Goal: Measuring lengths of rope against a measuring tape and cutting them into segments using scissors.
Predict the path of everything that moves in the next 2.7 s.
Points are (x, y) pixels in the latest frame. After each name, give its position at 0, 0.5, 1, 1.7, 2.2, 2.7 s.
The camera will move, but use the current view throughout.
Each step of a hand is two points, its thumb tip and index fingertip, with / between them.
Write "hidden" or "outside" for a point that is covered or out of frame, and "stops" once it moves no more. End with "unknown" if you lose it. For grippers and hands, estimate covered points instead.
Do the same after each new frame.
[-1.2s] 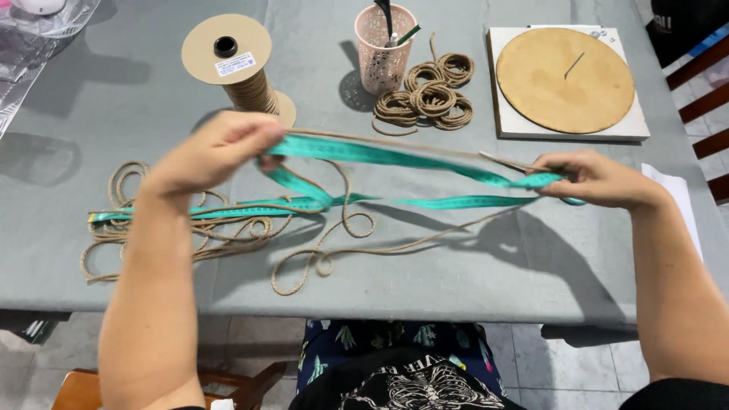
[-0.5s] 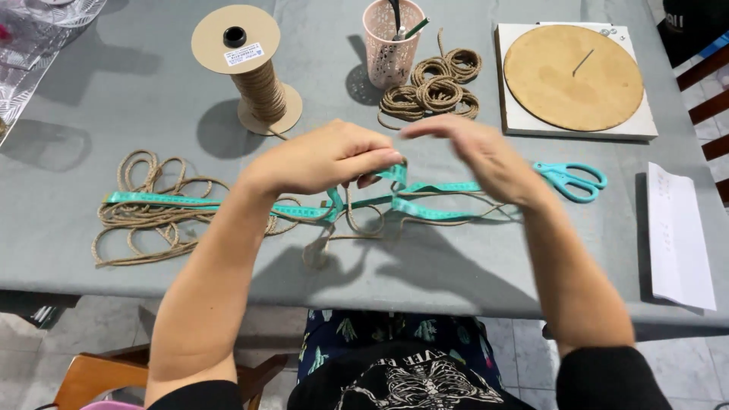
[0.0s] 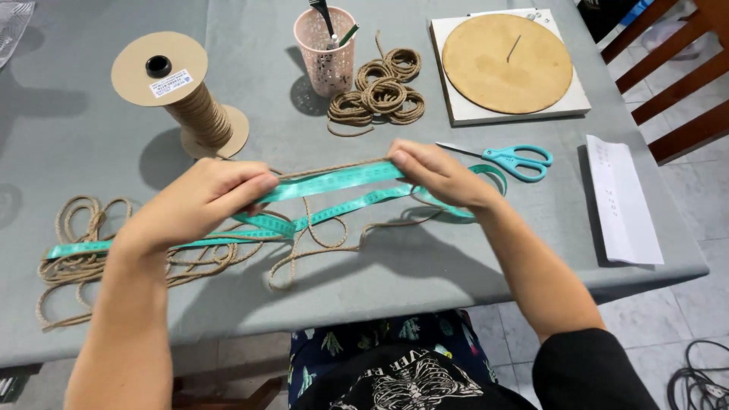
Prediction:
teal measuring tape: (333, 181) (285, 183) (289, 185) (277, 185) (319, 208) (394, 175)
long loose brown rope: (313, 172) (251, 178) (255, 183) (241, 183) (274, 221) (332, 220)
left hand: (272, 180)/(243, 206) (122, 199)/(113, 240) (136, 202)/(121, 236) (112, 201)/(103, 239) (253, 194)/(232, 144) (380, 168)/(366, 185)
right hand: (395, 155)/(401, 177) (471, 143)/(485, 161) (450, 155)/(457, 171) (461, 149)/(470, 166) (424, 170)/(423, 178) (425, 165)/(430, 175)

